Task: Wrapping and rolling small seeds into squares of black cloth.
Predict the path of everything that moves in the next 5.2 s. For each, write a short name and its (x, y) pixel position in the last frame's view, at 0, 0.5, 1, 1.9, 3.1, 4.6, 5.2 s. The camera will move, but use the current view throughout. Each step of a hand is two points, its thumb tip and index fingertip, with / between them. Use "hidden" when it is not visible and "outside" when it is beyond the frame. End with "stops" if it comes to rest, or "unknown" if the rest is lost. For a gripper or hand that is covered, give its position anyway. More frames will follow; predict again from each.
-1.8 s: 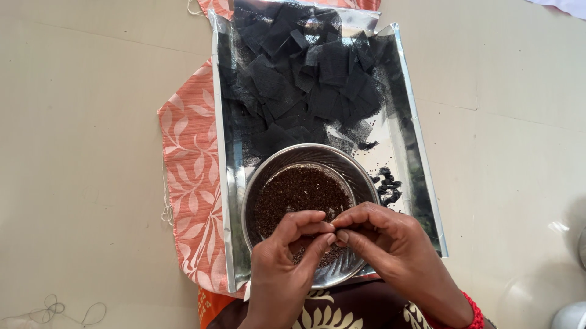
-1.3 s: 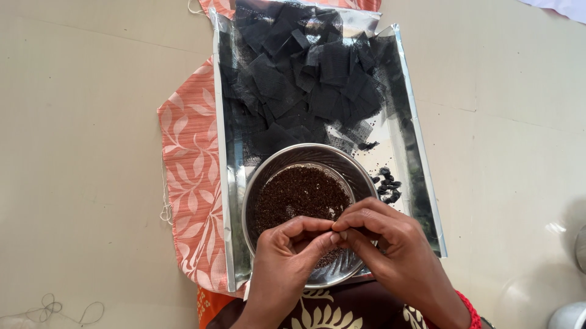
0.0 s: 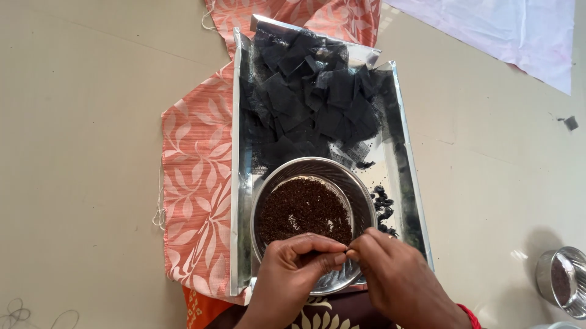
black cloth square: (357, 151) (357, 151) (357, 151) (357, 151) (357, 151) (295, 221) (309, 234)
left hand: (340, 260)/(345, 253) (333, 253)/(334, 249) (350, 267)/(347, 259) (350, 269)/(341, 260) (343, 256)/(342, 229) (297, 228)/(306, 221) (307, 231)/(311, 229)
right hand: (356, 260)/(359, 259) (343, 274)/(345, 228) (353, 263)/(364, 276) (359, 260)/(365, 288) (380, 246)/(386, 236) (317, 264)/(297, 246) (344, 261)/(331, 250)

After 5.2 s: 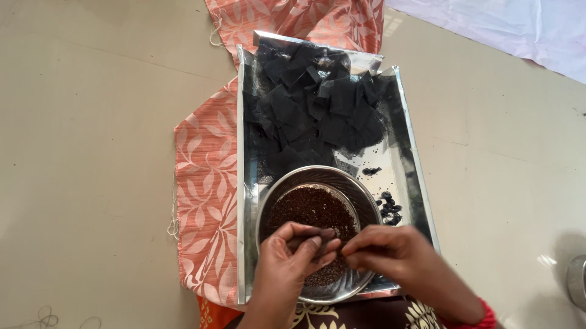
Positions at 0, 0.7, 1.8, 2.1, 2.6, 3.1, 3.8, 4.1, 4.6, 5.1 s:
black cloth square: (318, 239) (335, 243) (334, 246) (335, 243) (334, 243) (340, 251) (342, 251) (336, 250) stops
left hand: (315, 236)/(319, 234) (333, 244)/(346, 237) (327, 241)/(342, 236) (327, 239)/(340, 233) (327, 241)/(339, 231) (329, 247)/(340, 241) (324, 252)/(337, 249) (323, 247)/(335, 245) stops
right hand: (354, 265)/(341, 254) (354, 247)/(342, 236) (378, 243)/(368, 229) (372, 249)/(360, 240) (347, 245)/(344, 225) (353, 248)/(345, 238) (346, 265)/(341, 239) (348, 261)/(349, 249) (355, 263)/(344, 259) (356, 256)/(347, 248)

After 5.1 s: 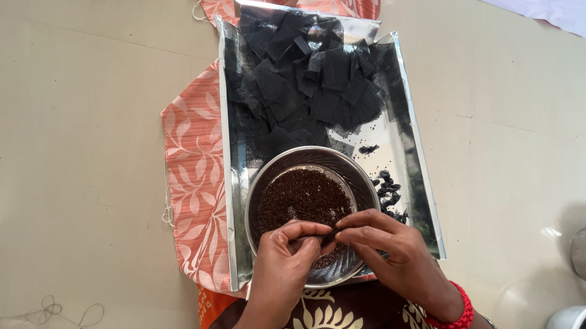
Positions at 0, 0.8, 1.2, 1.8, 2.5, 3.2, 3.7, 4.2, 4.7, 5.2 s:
black cloth square: (328, 237) (328, 242) (338, 238) (341, 237) (346, 232) (343, 238) (338, 242) (348, 236) (337, 243) (351, 251)
left hand: (318, 236)/(330, 231) (320, 239)/(330, 234) (329, 240)/(330, 232) (333, 245)/(333, 238) (336, 241)/(329, 231) (336, 237)/(342, 229) (335, 238)/(338, 235) (345, 244)/(346, 229) (333, 241)/(337, 237) (347, 259)/(349, 252)
right hand: (352, 242)/(342, 235) (344, 247)/(338, 234) (355, 241)/(347, 230) (348, 242)/(344, 228) (354, 236)/(348, 224) (353, 237)/(345, 233) (347, 246)/(343, 235) (354, 238)/(349, 235) (353, 272)/(343, 226) (357, 255)/(355, 251)

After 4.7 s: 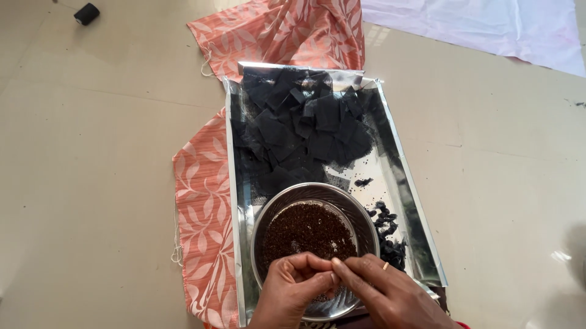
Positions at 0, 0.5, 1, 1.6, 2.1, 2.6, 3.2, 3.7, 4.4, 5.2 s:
black cloth square: (335, 274) (349, 282) (339, 272) (344, 278) (333, 274) (336, 275) (340, 275) (359, 265) hidden hidden
black cloth square: (338, 183) (338, 183) (338, 183) (338, 183) (338, 183) (338, 183) (338, 183) (338, 183) (335, 168) (319, 231)
left hand: (331, 273)/(334, 269) (345, 290)/(347, 282) (331, 272)/(329, 268) (345, 285)/(337, 274) (330, 273)/(324, 262) (338, 281)/(329, 268) (334, 281)/(322, 266) (355, 282)/(348, 258) (340, 279)/(332, 271) (308, 233)/(311, 225)
right hand: (353, 302)/(338, 257) (355, 285)/(353, 281) (346, 285)/(338, 248) (352, 275)/(358, 293) (342, 312)/(336, 259) (345, 273)/(343, 294) (348, 294)/(343, 266) (363, 273)/(361, 278) (341, 180)/(348, 174) (336, 232)/(330, 227)

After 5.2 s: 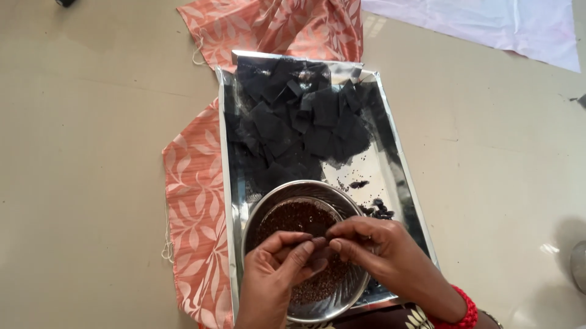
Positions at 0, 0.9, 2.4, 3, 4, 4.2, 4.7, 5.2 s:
black cloth square: (319, 245) (319, 257) (325, 263) (327, 263) (327, 265) (328, 268) (331, 269) (328, 263)
left hand: (306, 245)/(310, 235) (308, 247)/(319, 240) (319, 251)/(330, 247) (320, 253)/(332, 246) (326, 260)/(338, 254) (317, 258)/(329, 254) (324, 265)/(330, 264) (318, 273)/(318, 253)
right hand: (336, 246)/(330, 239) (353, 266)/(340, 256) (369, 255)/(358, 249) (369, 255)/(358, 246) (346, 263)/(338, 247) (351, 290)/(336, 260) (348, 278)/(341, 270) (353, 266)/(347, 259)

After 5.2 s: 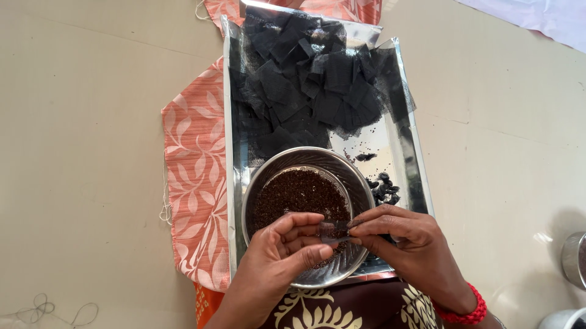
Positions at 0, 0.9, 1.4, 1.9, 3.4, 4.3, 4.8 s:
black cloth square: (335, 232) (340, 233) (340, 236) (343, 233) (345, 241) (349, 244) (350, 249)
left hand: (323, 242)/(324, 224) (332, 250)/(334, 237) (331, 246)/(333, 236) (340, 252)/(342, 234) (338, 243)/(336, 233) (341, 243)/(333, 231) (342, 247)/(346, 236)
right hand: (359, 239)/(353, 231) (360, 243)/(355, 237) (354, 247)/(350, 239) (352, 251)/(348, 237) (353, 243)/(346, 231) (354, 243)/(348, 240) (354, 249)/(351, 243)

